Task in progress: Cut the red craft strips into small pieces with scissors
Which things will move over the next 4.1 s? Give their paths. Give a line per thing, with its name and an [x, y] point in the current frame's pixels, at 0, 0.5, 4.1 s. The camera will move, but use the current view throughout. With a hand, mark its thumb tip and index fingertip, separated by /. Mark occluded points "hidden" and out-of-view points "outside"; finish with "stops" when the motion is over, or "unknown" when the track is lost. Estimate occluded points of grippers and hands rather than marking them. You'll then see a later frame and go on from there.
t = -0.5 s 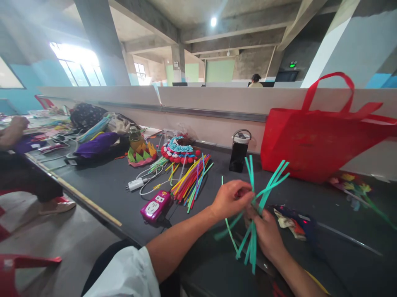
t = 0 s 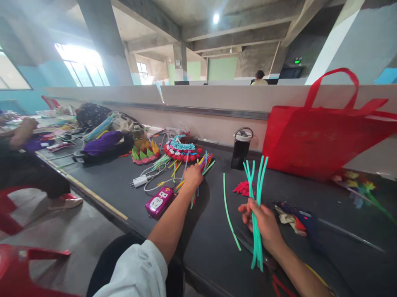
left hand: [201, 172]/[198, 166] [227, 188]/[224, 184] unknown

